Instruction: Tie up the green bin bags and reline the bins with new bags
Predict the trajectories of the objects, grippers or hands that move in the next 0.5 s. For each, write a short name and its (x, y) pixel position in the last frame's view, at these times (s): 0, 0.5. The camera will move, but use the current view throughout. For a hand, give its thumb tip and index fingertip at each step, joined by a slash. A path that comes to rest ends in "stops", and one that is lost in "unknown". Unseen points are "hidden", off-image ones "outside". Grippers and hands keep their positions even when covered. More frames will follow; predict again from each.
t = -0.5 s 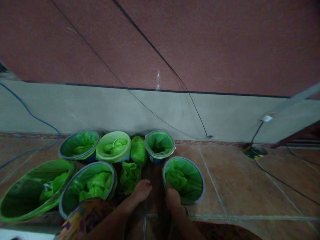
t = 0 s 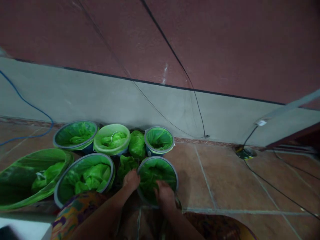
right hand: (157, 188)/(156, 183) (179, 178)/(177, 176)

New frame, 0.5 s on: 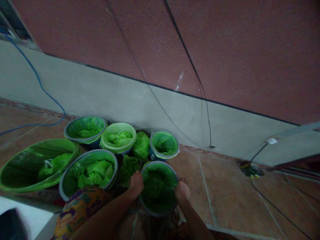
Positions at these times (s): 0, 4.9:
grey bin rim ring: (159, 189) (166, 143)
left hand: (138, 183)/(140, 177) (147, 163)/(147, 164)
right hand: (182, 186)/(179, 184) (174, 172)/(176, 175)

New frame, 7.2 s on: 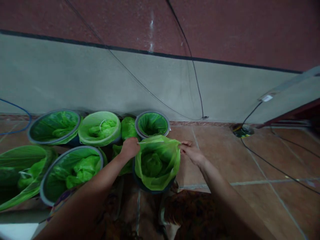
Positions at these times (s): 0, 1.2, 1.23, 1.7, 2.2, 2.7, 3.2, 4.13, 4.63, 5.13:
left hand: (136, 144)/(137, 146) (139, 151)/(136, 156) (139, 151)/(136, 156) (134, 164)/(133, 169) (136, 161)/(131, 163) (140, 155)/(138, 155) (140, 157)/(138, 158) (132, 160)/(129, 160) (140, 162)/(134, 164) (132, 164)/(133, 161)

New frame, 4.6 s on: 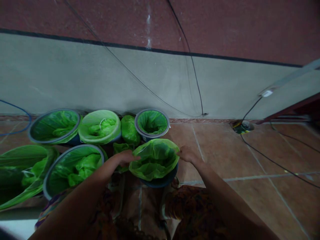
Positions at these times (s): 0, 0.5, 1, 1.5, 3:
left hand: (140, 159)/(134, 161) (132, 161)/(133, 159) (139, 155)/(138, 152) (150, 132)/(151, 120) (160, 147)/(160, 155)
right hand: (176, 153)/(180, 157) (178, 149)/(182, 154) (171, 143)/(170, 147) (176, 128)/(173, 130) (158, 146)/(158, 146)

